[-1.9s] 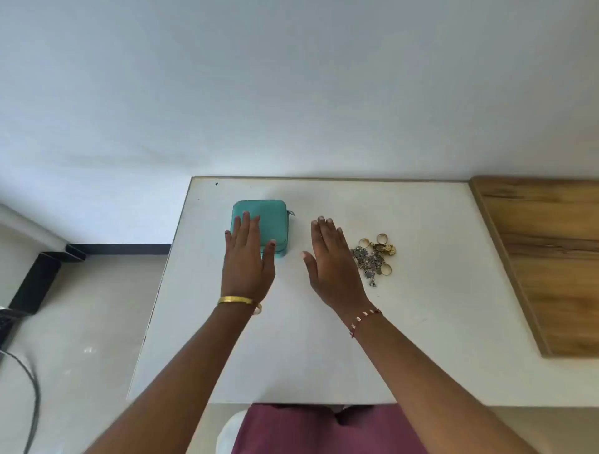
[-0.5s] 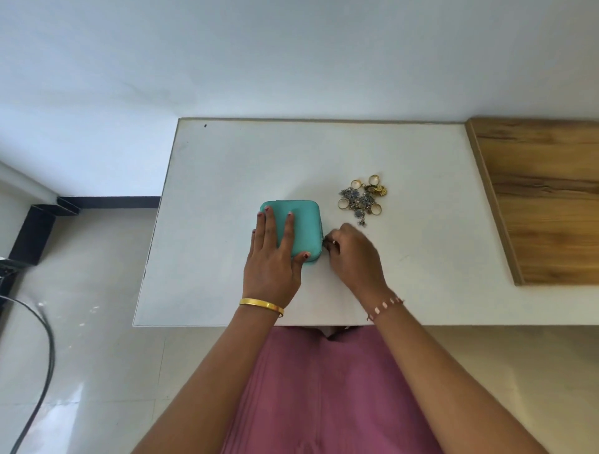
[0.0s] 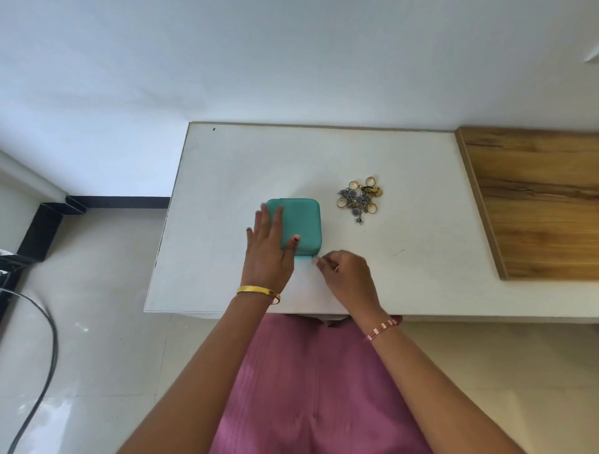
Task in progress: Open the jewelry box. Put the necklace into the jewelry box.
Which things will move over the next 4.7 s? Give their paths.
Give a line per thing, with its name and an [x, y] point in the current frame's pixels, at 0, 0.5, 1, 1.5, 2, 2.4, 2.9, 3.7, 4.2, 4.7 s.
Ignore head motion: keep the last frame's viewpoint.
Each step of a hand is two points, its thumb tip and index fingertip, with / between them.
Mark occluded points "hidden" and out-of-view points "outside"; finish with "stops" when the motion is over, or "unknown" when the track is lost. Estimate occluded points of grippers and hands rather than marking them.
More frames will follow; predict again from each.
left hand: [295, 232]/[279, 203] [309, 261]/[311, 264] [311, 255]/[308, 260] [261, 250]/[256, 257] [255, 204]/[251, 210] [253, 215]/[258, 201] [262, 252]/[268, 224] [268, 249]/[267, 225] [270, 250]/[268, 231] [263, 203]/[261, 193]
right hand: [317, 257]/[321, 266] [315, 228]/[302, 215] [315, 229]/[303, 215] [314, 234]/[302, 219] [313, 234]/[300, 220] [310, 238]/[300, 220] [306, 265]/[307, 228] [317, 168]/[323, 190] [313, 174]/[314, 194] [300, 194]/[308, 200]

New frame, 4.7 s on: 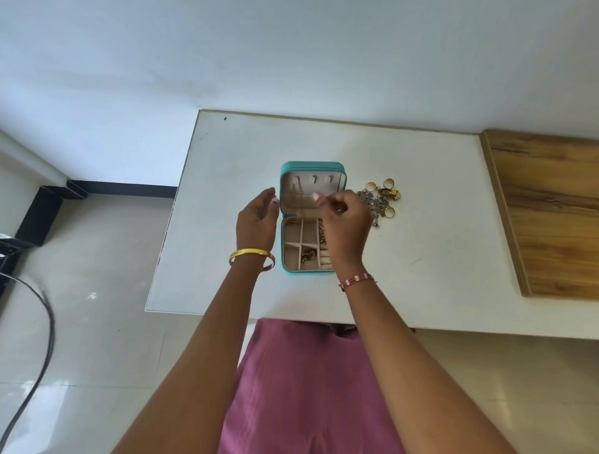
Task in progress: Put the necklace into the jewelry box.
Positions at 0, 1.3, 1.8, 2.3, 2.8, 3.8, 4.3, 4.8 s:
yellow gold necklace: [299, 190] [297, 186] [301, 190] [311, 206] [331, 220] [381, 263] [378, 266] [375, 269]
left hand: [276, 202]/[274, 191] [279, 208]/[277, 188] [278, 211]/[279, 190] [278, 208]/[278, 186] [298, 230]/[303, 218] [375, 254]/[379, 252] [324, 246]/[331, 240] [295, 243]/[304, 236]
right hand: [317, 194]/[324, 201] [305, 179]/[306, 179] [309, 181]/[309, 177] [317, 184]/[316, 178] [349, 202]/[355, 204] [399, 250]/[390, 248] [350, 241]/[345, 235] [329, 234]/[329, 231]

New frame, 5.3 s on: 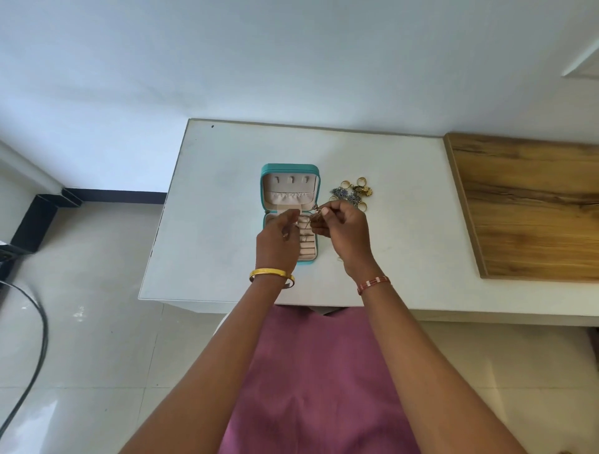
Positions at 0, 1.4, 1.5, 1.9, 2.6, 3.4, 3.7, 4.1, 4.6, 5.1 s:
rose gold chain necklace: [314, 212] [366, 256] [363, 256] [374, 252] stops
dark chain pendant necklace: [289, 247] [289, 247] [289, 247] [289, 247] [288, 250] [311, 229] [350, 234] [331, 258] [328, 262] [328, 262]
left hand: [290, 224]/[296, 210] [356, 249]/[361, 240] [350, 245]/[356, 237] [266, 246]/[279, 234] [257, 249]/[264, 234] [305, 247]/[319, 238] [326, 251]/[338, 254] [323, 258]/[330, 252] [300, 249]/[311, 240] [267, 254]/[277, 233]
right hand: [326, 211]/[320, 210] [382, 251]/[377, 245] [382, 245]/[375, 240] [300, 244]/[295, 242] [294, 240]/[294, 241] [316, 219]/[316, 214] [376, 213]/[377, 203] [340, 263]/[335, 256] [345, 250]/[337, 245] [311, 236]/[302, 230]

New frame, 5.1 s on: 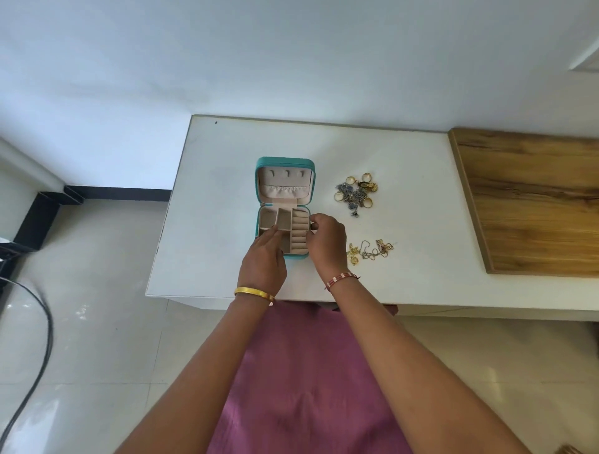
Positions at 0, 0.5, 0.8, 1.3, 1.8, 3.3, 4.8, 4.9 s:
teal jewelry box: [285, 213] [227, 210] stops
dark chain pendant necklace: [334, 258] [334, 258] [334, 258] [334, 256] [331, 255] [380, 256] [352, 297] [348, 301]
left hand: [274, 250]/[283, 229] [221, 241]/[224, 224] [240, 235]/[246, 218] [312, 255]/[318, 243] [316, 253]/[320, 238] [372, 232]/[376, 234] [361, 235]/[372, 251] [357, 231]/[365, 264]
right hand: [317, 232]/[307, 226] [259, 225]/[254, 219] [280, 223]/[279, 213] [332, 259]/[336, 255] [335, 243]/[329, 244] [394, 240]/[392, 242] [426, 236]/[395, 225] [425, 231]/[396, 226]

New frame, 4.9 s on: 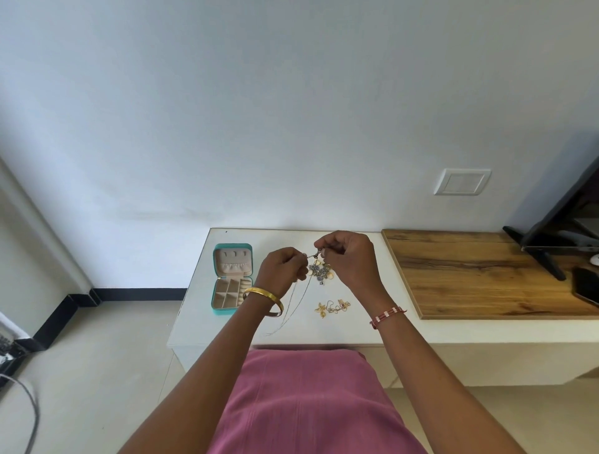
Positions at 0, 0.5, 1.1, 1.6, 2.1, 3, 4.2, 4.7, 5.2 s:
dark chain pendant necklace: [299, 286] [302, 281] [302, 269] [280, 286] [288, 289] [284, 283] [287, 283] [284, 272] [284, 272]
left hand: [302, 255]/[305, 267] [279, 243]/[276, 261] [272, 227]/[285, 232] [300, 246]/[309, 255] [287, 253]/[286, 266] [279, 249]/[279, 257] [279, 246]/[281, 248] [275, 248]/[279, 248] [236, 281]/[241, 278]
right hand: [329, 251]/[314, 247] [346, 260]/[338, 249] [343, 297]/[335, 287] [298, 263]/[298, 262] [305, 254]/[301, 257] [290, 258]/[290, 261] [291, 249]/[291, 249] [285, 258]/[284, 259] [251, 277]/[255, 279]

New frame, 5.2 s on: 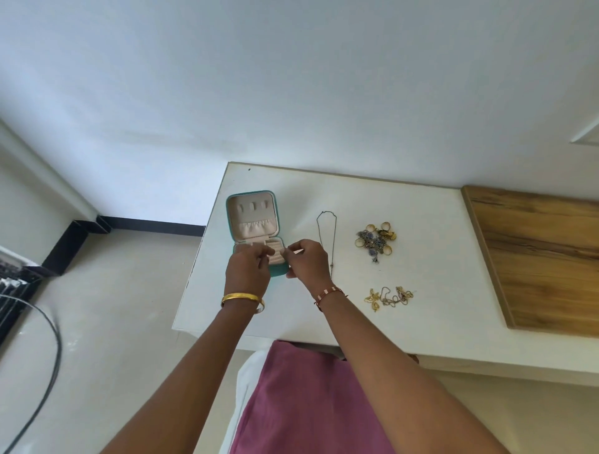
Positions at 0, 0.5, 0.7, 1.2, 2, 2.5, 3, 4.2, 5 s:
teal jewelry box: [256, 240] [253, 248] [253, 248] stops
yellow gold necklace: [373, 300] [373, 300] [373, 300] [373, 299] [373, 297] [390, 286] [421, 315] [435, 267] [350, 321]
left hand: [262, 256]/[268, 250] [259, 274]/[266, 265] [262, 275]/[268, 267] [320, 286]/[328, 280] [352, 307]/[360, 302] [381, 277]/[388, 263] [418, 273]/[436, 256] [360, 251]/[379, 276] [425, 248]/[428, 259]
right hand: [282, 250]/[288, 251] [280, 268]/[284, 263] [282, 266]/[287, 263] [349, 275]/[348, 276] [382, 302]/[379, 305] [403, 265]/[405, 262] [442, 245]/[444, 241] [502, 281]/[513, 289] [439, 279]/[431, 272]

